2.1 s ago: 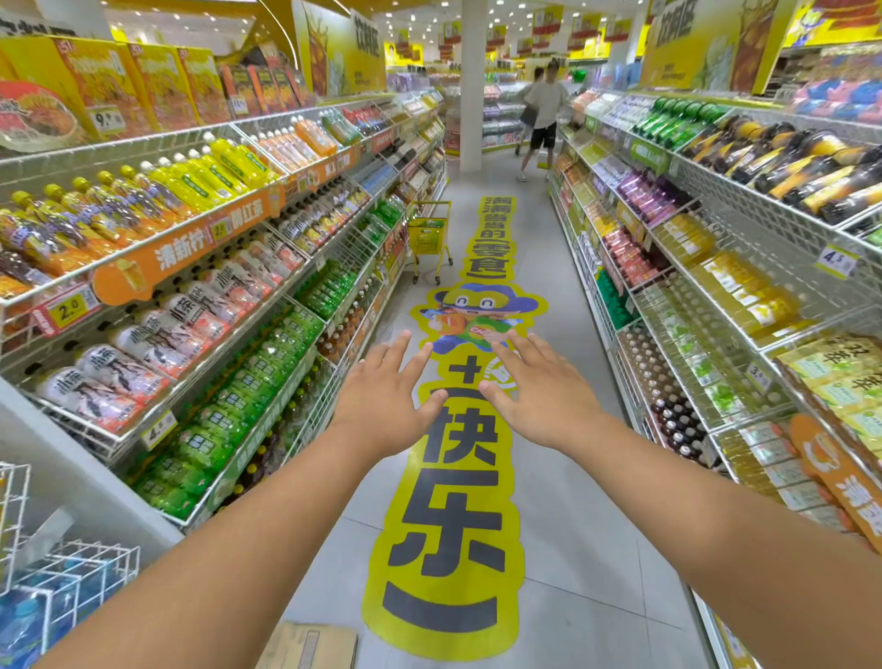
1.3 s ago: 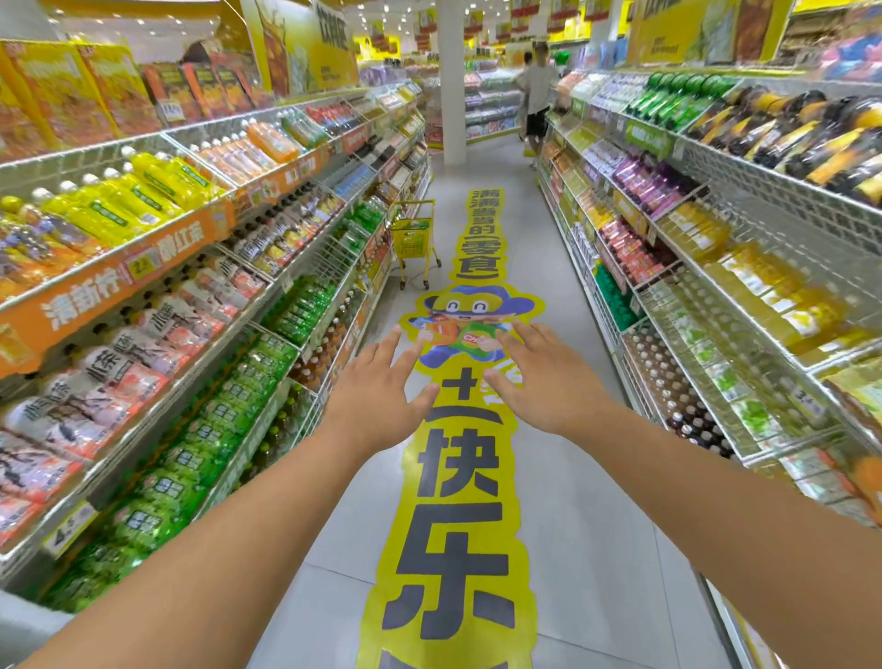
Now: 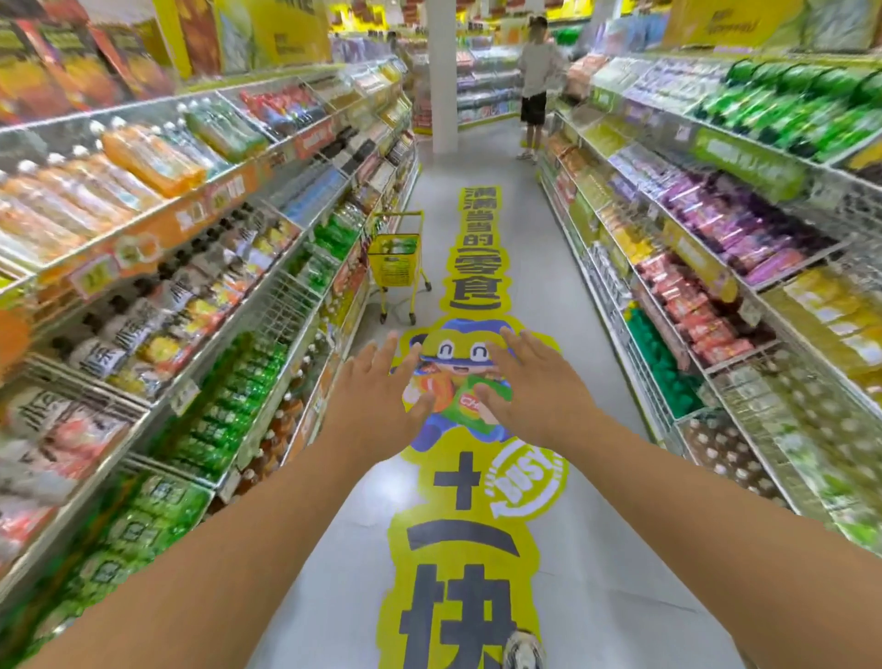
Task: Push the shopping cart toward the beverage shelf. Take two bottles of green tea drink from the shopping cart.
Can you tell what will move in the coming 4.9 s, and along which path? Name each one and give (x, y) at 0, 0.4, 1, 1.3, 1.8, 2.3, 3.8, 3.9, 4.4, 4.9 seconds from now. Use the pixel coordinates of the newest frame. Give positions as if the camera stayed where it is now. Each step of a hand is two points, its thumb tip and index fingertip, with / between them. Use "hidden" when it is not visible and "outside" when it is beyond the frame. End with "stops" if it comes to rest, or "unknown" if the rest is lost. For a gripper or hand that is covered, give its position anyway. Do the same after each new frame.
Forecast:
left hand: (429, 390)/(412, 347) (449, 275)/(431, 251) (425, 209)/(413, 199) (416, 191)/(406, 184) (421, 171)/(411, 162) (409, 162)/(401, 154) (381, 165)/(369, 166) (380, 170)/(367, 171) (381, 202)/(368, 204) (394, 236)/(383, 241)
right hand: (479, 385)/(494, 359) (479, 273)/(486, 251) (444, 204)/(452, 197) (434, 190)/(441, 178) (432, 170)/(436, 161) (419, 160)/(422, 154) (387, 163)/(381, 160) (386, 167)/(379, 164) (389, 200)/(379, 197) (398, 233)/(389, 231)

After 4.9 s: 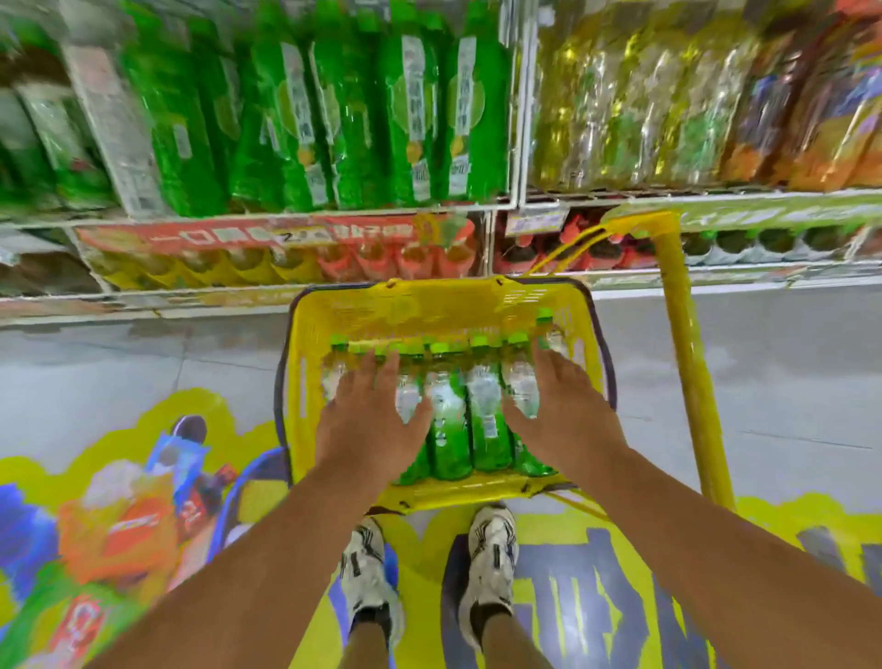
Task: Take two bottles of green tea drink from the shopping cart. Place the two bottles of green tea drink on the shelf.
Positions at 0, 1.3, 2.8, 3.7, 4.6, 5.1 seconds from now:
green tea bottle: (522, 400) (408, 311) hidden hidden hidden hidden
green tea bottle: (525, 407) (541, 339) hidden hidden hidden hidden
left hand: (429, 395)/(392, 344) (433, 333)/(397, 312) unknown
right hand: (504, 398)/(536, 339) (518, 332)/(539, 319) unknown

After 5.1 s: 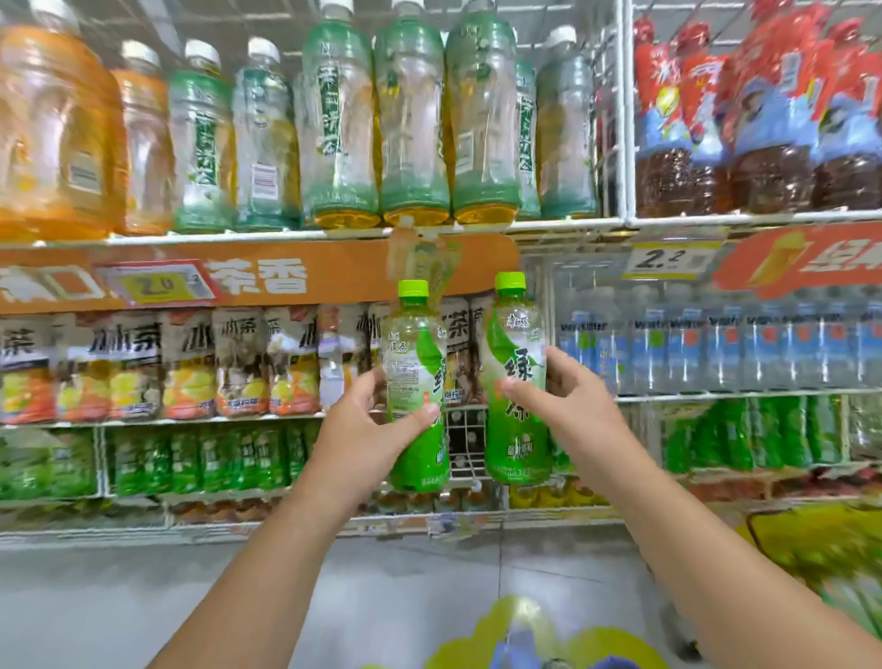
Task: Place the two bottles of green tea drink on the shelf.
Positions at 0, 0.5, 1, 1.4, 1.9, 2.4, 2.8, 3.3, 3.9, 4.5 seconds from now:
green tea bottle: (416, 388) (420, 466) (430, 482) (439, 447) (443, 421) (456, 418) stops
green tea bottle: (515, 379) (487, 469) (482, 489) (485, 448) (479, 423) (483, 419) (484, 415) (484, 414) stops
left hand: (442, 409)/(411, 371) (431, 487)/(418, 457) (439, 496)/(432, 475) (448, 452)/(440, 443) (452, 426)/(442, 417) (466, 425)/(457, 414) (471, 426)/(458, 414) (460, 430)/(457, 422) (448, 429)/(437, 404) (463, 453)/(441, 429)
right hand: (497, 380)/(526, 335) (478, 478)/(483, 448) (476, 493)/(479, 469) (474, 448)/(481, 438) (470, 423)/(477, 412) (475, 418)/(486, 403) (481, 419)/(485, 408) (481, 431)/(495, 418) (469, 428)/(478, 404) (484, 453)/(489, 420)

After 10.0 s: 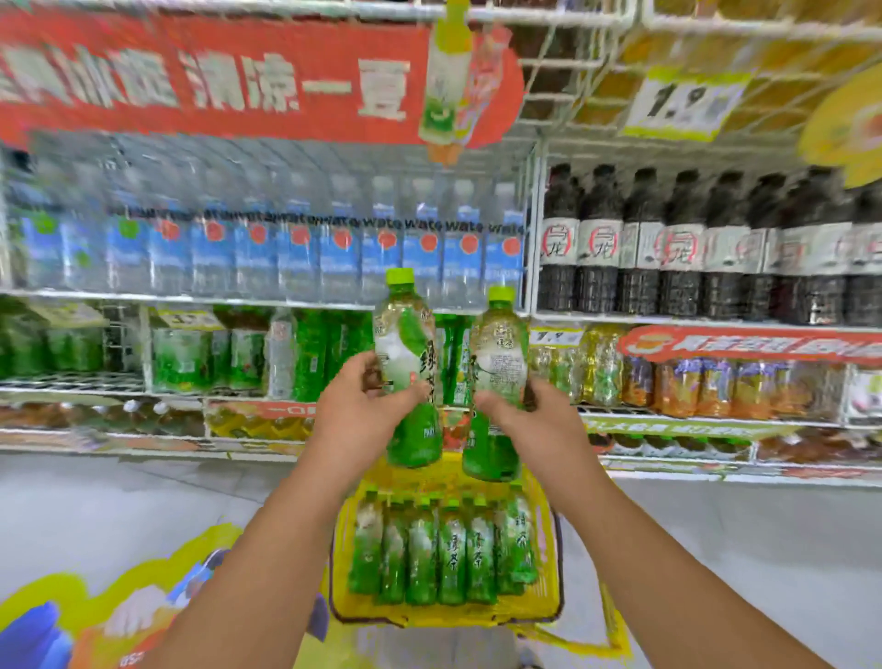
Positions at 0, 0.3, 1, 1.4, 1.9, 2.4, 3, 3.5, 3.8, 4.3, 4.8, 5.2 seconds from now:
green tea bottle: (408, 370) (335, 267) (59, 248) outside outside outside outside outside outside outside (39, 332) (66, 335)
green tea bottle: (496, 385) (507, 282) (304, 187) outside outside outside outside outside outside outside (58, 333) (81, 333)
left hand: (425, 383)/(398, 359) (367, 286)/(330, 247) (124, 274)/(66, 233) outside outside outside outside outside outside outside (53, 334)/(53, 325) (77, 338)/(71, 328)
right hand: (479, 385)/(496, 378) (480, 301)/(506, 297) (284, 231)/(302, 197) outside outside outside outside outside outside outside/(10, 359) (61, 332)/(78, 333) (79, 336)/(97, 336)

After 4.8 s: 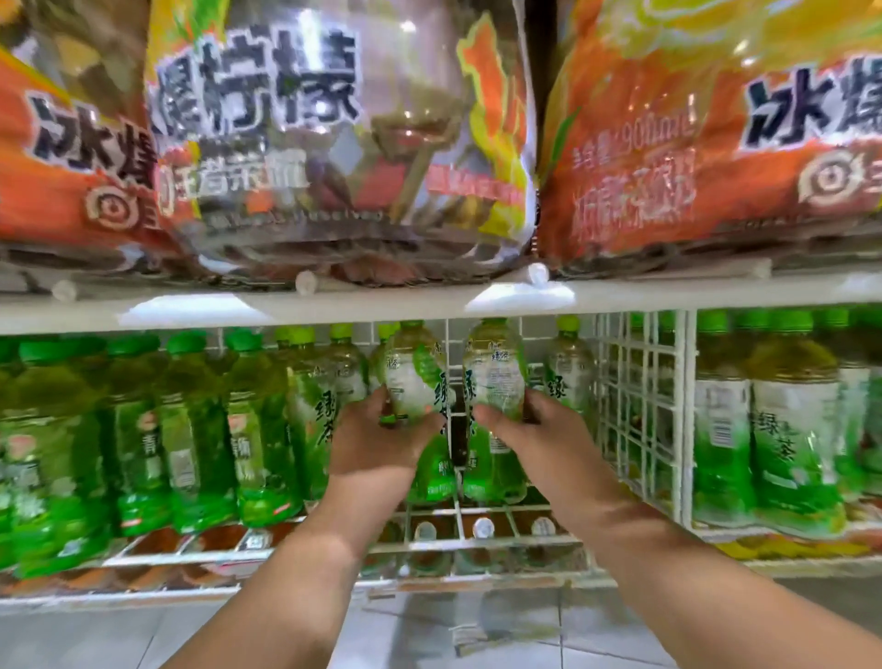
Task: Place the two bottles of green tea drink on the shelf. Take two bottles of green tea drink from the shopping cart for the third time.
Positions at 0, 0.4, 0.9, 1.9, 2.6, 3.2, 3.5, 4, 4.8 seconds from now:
green tea bottle: (416, 410) (422, 408) (435, 402) (436, 398) (442, 410) (442, 410) (442, 410) (442, 410) hidden
green tea bottle: (493, 410) (479, 402) (481, 401) (481, 392) (486, 406) (486, 406) (486, 406) (486, 406) hidden
left hand: (442, 410)/(398, 387) (443, 411)/(392, 389) (454, 417)/(406, 416) (444, 430)/(428, 451) (434, 459)/(428, 416) (440, 479)/(410, 410) (525, 629)/(402, 477) unknown
right hand: (475, 404)/(485, 403) (459, 407)/(475, 403) (471, 408)/(500, 405) (482, 400)/(501, 395) (489, 445)/(506, 437) (512, 468)/(520, 391) (690, 568)/(657, 419) unknown

